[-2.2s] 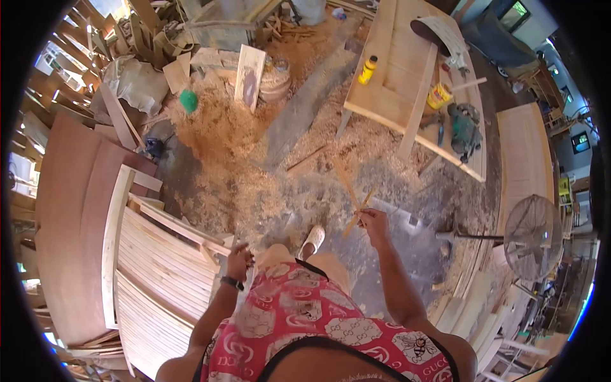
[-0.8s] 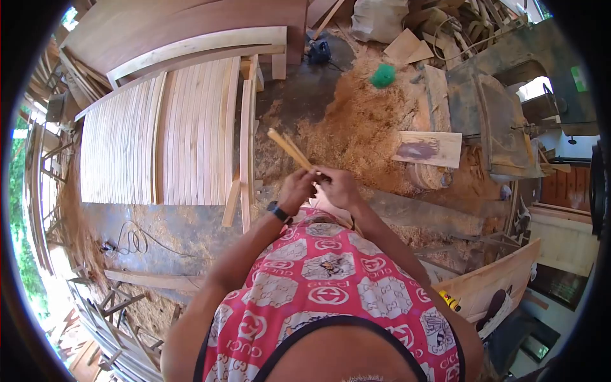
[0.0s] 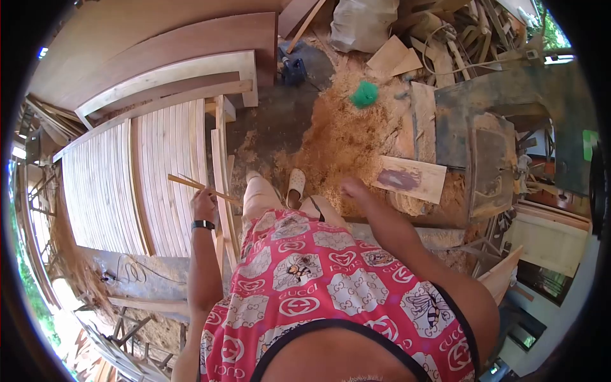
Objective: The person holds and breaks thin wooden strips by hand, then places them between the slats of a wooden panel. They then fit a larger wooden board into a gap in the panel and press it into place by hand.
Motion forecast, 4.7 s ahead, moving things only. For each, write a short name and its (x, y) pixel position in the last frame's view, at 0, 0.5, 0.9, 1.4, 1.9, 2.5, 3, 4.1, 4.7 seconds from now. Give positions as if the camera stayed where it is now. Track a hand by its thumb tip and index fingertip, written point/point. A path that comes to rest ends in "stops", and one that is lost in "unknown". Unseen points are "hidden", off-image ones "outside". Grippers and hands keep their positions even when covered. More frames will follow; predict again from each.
thin narrow wooden stick: (208, 189) (173, 198) (180, 174) stops
split tapered wooden stick: (194, 184) (170, 197) (184, 135) stops
left hand: (208, 185)/(209, 187) (175, 198)/(173, 202) (202, 185)/(203, 187) (205, 161)/(204, 156) (217, 145)/(214, 146) (201, 127)/(200, 130) (200, 123)/(199, 126) (201, 127)/(202, 130) (203, 132)/(201, 135)
right hand: (339, 187)/(339, 188) (352, 189)/(352, 188) (335, 157)/(336, 152) (276, 138)/(277, 127) (292, 133)/(289, 126) (301, 153)/(300, 151) (295, 150)/(295, 150) (293, 147)/(294, 148) (293, 145)/(295, 147)

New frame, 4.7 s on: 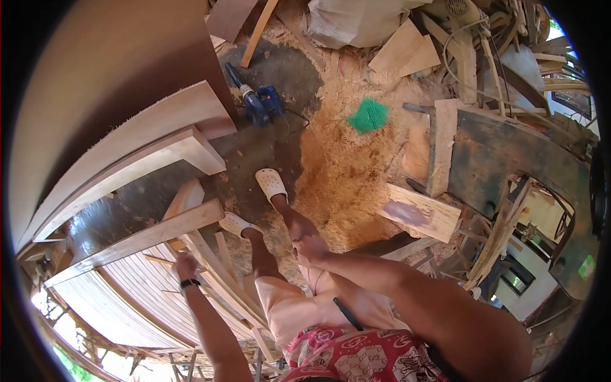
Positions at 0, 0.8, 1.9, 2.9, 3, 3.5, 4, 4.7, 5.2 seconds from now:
flat thin wooden strip: hidden hidden (299, 38) (301, 27) (299, 27) (296, 25) (294, 30) (309, 91) (272, 165)
left hand: (183, 250)/(183, 255) (283, 236)/(281, 226) (397, 123)/(392, 125) (398, 114)/(393, 112) (398, 113)/(393, 113) (396, 106)/(392, 107) (391, 104)/(388, 106) (385, 114)/(381, 114) (298, 189)/(297, 184)
right hand: (296, 252)/(298, 250) (294, 235)/(286, 221) (324, 68)/(325, 67) (320, 54)/(319, 38) (323, 53)/(316, 39) (319, 42)/(315, 43) (313, 49)/(314, 50) (317, 92)/(312, 92) (283, 164)/(269, 161)

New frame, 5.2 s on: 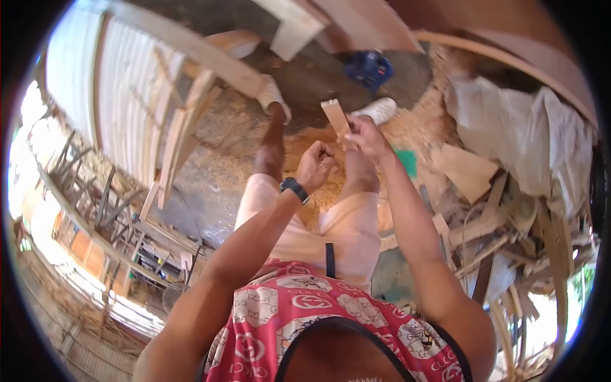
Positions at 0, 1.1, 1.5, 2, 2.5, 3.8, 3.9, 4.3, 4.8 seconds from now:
flat thin wooden strip: (338, 121) (209, 79) (215, 78) (202, 91) (207, 121) (207, 134) (205, 122) (185, 102) (199, 89)
short flat broken wood piece: hidden hidden hidden hidden hidden (159, 120) (159, 109) (149, 81) (147, 82)
left hand: (331, 158)/(335, 155) (199, 70)/(200, 80) (202, 67)/(208, 77) (188, 85)/(190, 82) (205, 127)/(203, 122) (161, 125)/(164, 121) (154, 111)/(159, 111) (147, 84)/(149, 82) (192, 91)/(200, 89)
right hand: (345, 132)/(339, 116) (210, 83)/(216, 79) (218, 82)/(223, 80) (210, 89)/(215, 86) (207, 124)/(215, 120) (207, 137)/(207, 131) (205, 123)/(207, 115) (186, 103)/(193, 96) (200, 90)/(208, 85)

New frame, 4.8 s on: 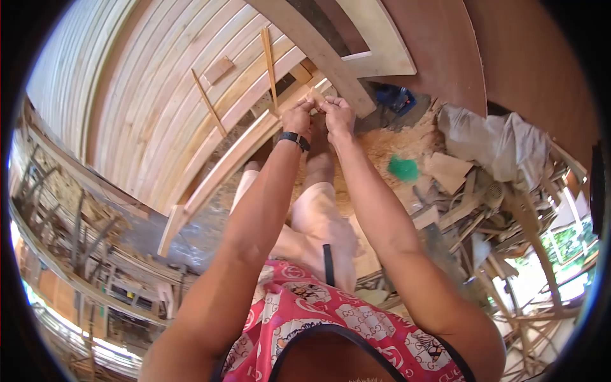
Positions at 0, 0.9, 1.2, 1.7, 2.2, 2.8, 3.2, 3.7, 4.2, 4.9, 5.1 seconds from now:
split tapered wooden stick: (270, 66) (270, 66) (270, 66) (270, 66) (261, 50) (257, 54) stops
flat thin wooden strip: (316, 98) (315, 91) (319, 92) (258, 123) (255, 117) (261, 110) (276, 102) (290, 92) hidden hidden hidden
left hand: (311, 98)/(313, 99) (321, 93)/(316, 98) (322, 94)/(318, 93) (256, 122)/(261, 124) (251, 119)/(250, 120) (258, 112)/(259, 117) (272, 108)/(275, 101) (280, 89)/(277, 89) (281, 94)/(285, 94) (286, 86)/(288, 88) (276, 89)/(280, 90)
right hand: (321, 100)/(325, 97) (327, 95)/(331, 102) (328, 94)/(331, 99) (296, 109)/(295, 100) (260, 97)/(259, 93) (271, 112)/(271, 107) (280, 100)/(282, 89) (293, 95)/(288, 86) (301, 93)/(299, 88) (301, 89)/(302, 82) (300, 95)/(300, 85)

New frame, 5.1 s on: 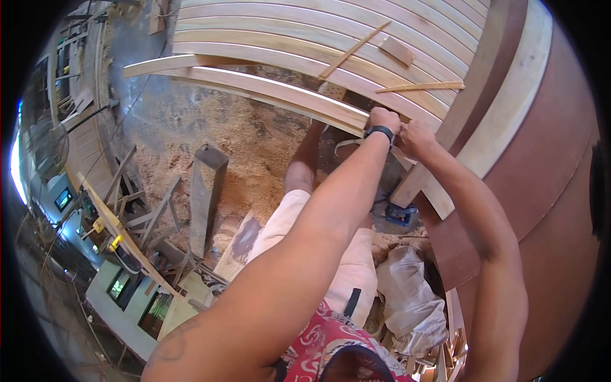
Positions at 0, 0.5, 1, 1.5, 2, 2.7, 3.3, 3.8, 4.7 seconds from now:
left hand: (391, 114)/(389, 118) (397, 131)/(393, 129) (390, 126)/(388, 127) (396, 123)/(398, 127) (396, 118)/(402, 115) (391, 121)/(394, 123) (388, 125)/(390, 128) (388, 123)/(390, 127) (394, 126)/(391, 134)
right hand: (397, 142)/(405, 137) (413, 153)/(414, 147) (394, 158)/(418, 137) (396, 152)/(419, 138) (396, 158)/(413, 140) (406, 150)/(410, 135) (411, 149)/(410, 137) stops

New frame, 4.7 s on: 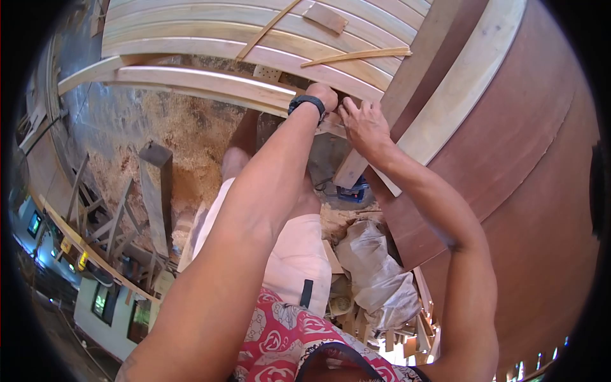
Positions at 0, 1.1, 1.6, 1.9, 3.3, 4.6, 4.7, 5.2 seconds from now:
left hand: (330, 102)/(327, 110) (340, 106)/(337, 107) (339, 104)/(336, 104) (337, 107)/(333, 107) (328, 98)/(329, 101) (329, 103)/(330, 106) (326, 101)/(328, 102) (329, 94)/(333, 95)
right hand: (349, 124)/(345, 107) (350, 120)/(343, 108) (351, 121)/(343, 106) (351, 122)/(343, 106) (328, 134)/(358, 121) (341, 123)/(358, 114) (340, 125)/(359, 117) (330, 128)/(359, 122)

